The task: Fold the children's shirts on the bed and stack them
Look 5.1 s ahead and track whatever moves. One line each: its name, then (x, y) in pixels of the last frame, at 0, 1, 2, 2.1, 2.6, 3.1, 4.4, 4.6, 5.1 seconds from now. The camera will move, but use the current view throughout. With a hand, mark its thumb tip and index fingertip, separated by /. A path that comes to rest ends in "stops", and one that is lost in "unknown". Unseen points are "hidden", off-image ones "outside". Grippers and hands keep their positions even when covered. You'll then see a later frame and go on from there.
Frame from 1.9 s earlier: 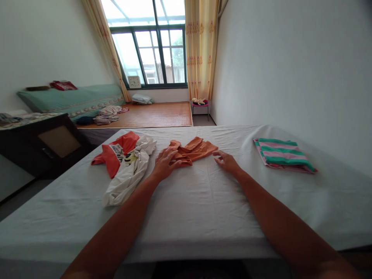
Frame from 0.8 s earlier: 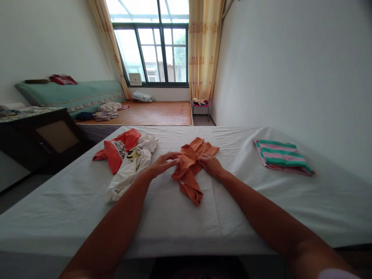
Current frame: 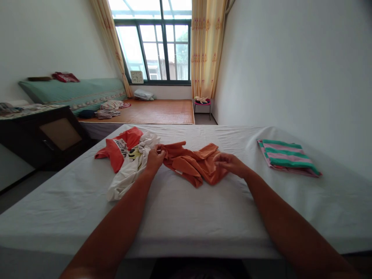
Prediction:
orange cartoon T-shirt: (194, 163) (201, 175) (205, 184) (203, 174) (204, 155) (202, 152) (202, 159) stops
left hand: (166, 151)/(166, 146) (189, 198)/(197, 199) (167, 165)/(176, 163) (165, 153)/(172, 151) (175, 157)/(178, 152) (170, 172)/(173, 171) (165, 157)/(172, 153) (164, 163)/(170, 156) (181, 171)/(183, 163)

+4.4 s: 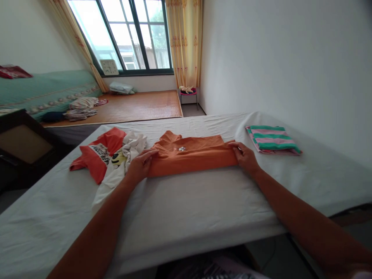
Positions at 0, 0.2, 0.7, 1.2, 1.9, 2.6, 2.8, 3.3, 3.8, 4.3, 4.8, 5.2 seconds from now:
left hand: (154, 159)/(160, 153) (154, 165)/(159, 156) (173, 170)/(175, 161) (170, 169)/(169, 159) (165, 140)/(165, 140) (164, 154)/(169, 144) (163, 162)/(168, 159) (161, 155)/(165, 153) (152, 151)/(157, 147) (165, 151)/(168, 146) (177, 158)/(179, 153) (177, 157)/(180, 156)
right hand: (232, 150)/(228, 147) (231, 154)/(226, 152) (217, 167)/(210, 160) (217, 159)/(212, 154) (218, 139)/(217, 137) (225, 143)/(220, 139) (227, 143)/(223, 142) (220, 140)/(219, 142) (222, 149)/(221, 148) (215, 143)/(213, 143) (210, 150)/(205, 152) (208, 149)/(206, 151)

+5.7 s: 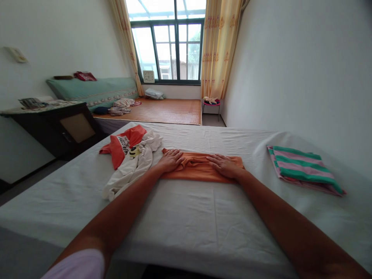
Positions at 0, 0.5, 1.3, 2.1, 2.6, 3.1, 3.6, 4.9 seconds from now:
orange cartoon T-shirt: (202, 167) (202, 167) (202, 167) (204, 167) (200, 167) (175, 168) (177, 168) (196, 160)
left hand: (182, 160)/(183, 155) (179, 157)/(179, 152) (186, 161)/(190, 158) (172, 159)/(169, 153) (168, 155)/(170, 152) (156, 148)/(163, 148) (172, 159)/(175, 153) (167, 157)/(169, 153)
right hand: (211, 165)/(206, 159) (223, 160)/(218, 154) (221, 160)/(217, 155) (233, 163)/(237, 161) (232, 158)/(230, 157) (167, 151)/(172, 149) (175, 160)/(174, 156) (202, 153)/(202, 151)

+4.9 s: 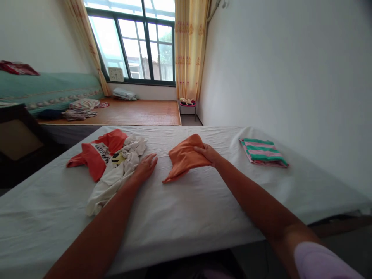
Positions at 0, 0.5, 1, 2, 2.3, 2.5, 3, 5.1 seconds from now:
orange cartoon T-shirt: (188, 157) (253, 119) (263, 149) stops
white printed T-shirt: (120, 169) (120, 169) (120, 169) (170, 168) (195, 158) (195, 158) (195, 157) (187, 160)
left hand: (156, 159)/(157, 155) (160, 162)/(159, 159) (160, 166)/(163, 161) (171, 163)/(173, 161) (150, 158)/(154, 153) (159, 164)/(165, 160) (156, 157)/(157, 157) (145, 139)/(144, 137)
right hand: (193, 150)/(192, 148) (262, 122)/(259, 119) (254, 155)/(253, 153) (195, 154)/(196, 155) (219, 145)/(221, 143) (210, 150)/(211, 147) (214, 146)/(214, 146) (208, 134)/(206, 130)

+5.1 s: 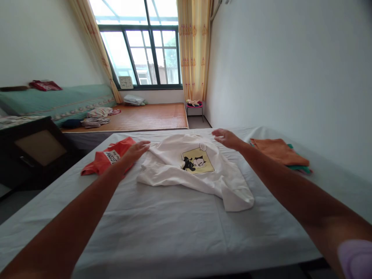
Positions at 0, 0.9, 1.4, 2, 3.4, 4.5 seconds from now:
white printed T-shirt: (193, 167) (194, 174) (188, 164) (187, 165) stops
left hand: (150, 146)/(150, 143) (142, 196)/(143, 195) (140, 164)/(139, 162) (147, 170)/(145, 163) (144, 170)/(146, 169) (158, 174)/(155, 166)

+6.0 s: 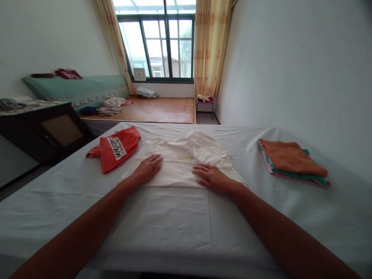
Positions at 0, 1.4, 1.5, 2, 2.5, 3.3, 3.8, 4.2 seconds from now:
left hand: (162, 165)/(163, 159) (162, 154)/(165, 149) (171, 160)/(174, 154) (161, 155)/(161, 149) (154, 153)/(153, 148) (163, 158)/(165, 152) stops

